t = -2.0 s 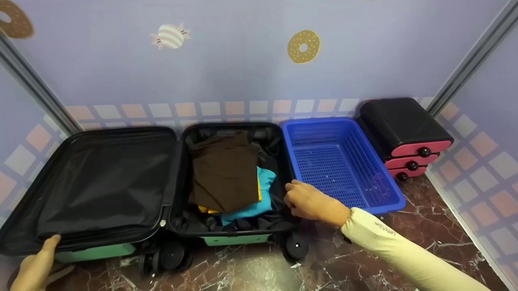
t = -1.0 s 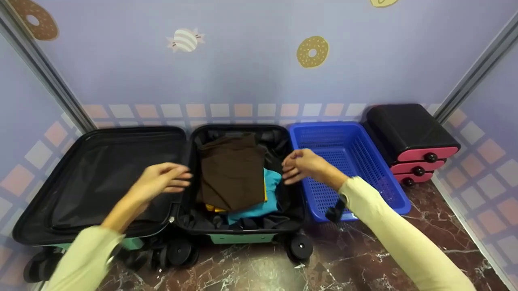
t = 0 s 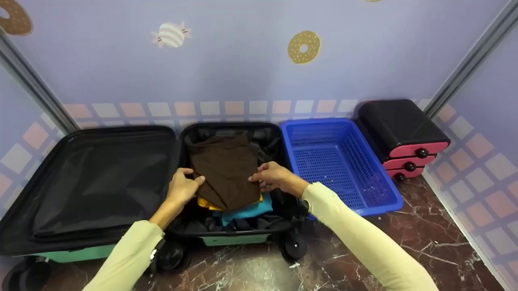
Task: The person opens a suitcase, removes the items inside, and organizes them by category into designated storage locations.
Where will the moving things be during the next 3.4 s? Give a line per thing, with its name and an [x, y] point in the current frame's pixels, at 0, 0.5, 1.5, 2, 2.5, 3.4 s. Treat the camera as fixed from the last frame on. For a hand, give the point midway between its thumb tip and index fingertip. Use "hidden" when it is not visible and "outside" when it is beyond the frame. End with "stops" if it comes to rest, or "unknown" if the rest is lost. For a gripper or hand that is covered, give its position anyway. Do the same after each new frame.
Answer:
folded brown garment: [225, 171] [224, 174] [229, 178] [238, 174] [272, 166] [335, 161]
left hand: [197, 170] [202, 178] [195, 168] [211, 159] [238, 146] [302, 144]
right hand: [252, 173] [252, 174] [254, 166] [262, 156] [296, 148] [355, 147]

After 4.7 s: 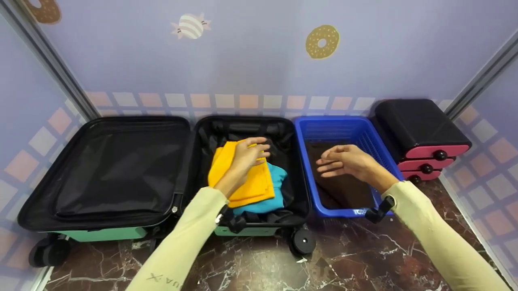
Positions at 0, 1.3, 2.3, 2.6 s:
left hand: [264, 139] [212, 165] [219, 167] [221, 157]
right hand: [321, 153] [268, 156] [260, 172] [266, 164]

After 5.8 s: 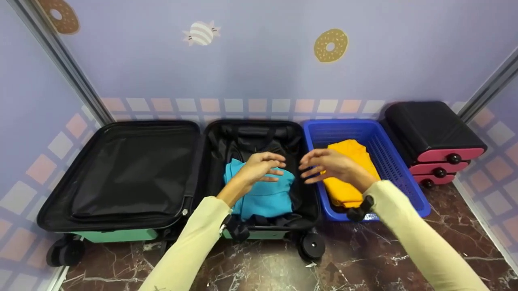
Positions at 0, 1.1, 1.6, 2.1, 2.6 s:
folded turquoise garment: [262, 192] [256, 190] [266, 184] [296, 158] [337, 150]
left hand: [278, 157] [235, 173] [242, 163] [264, 138] [299, 129]
right hand: [301, 160] [276, 182] [280, 171] [308, 142] [348, 131]

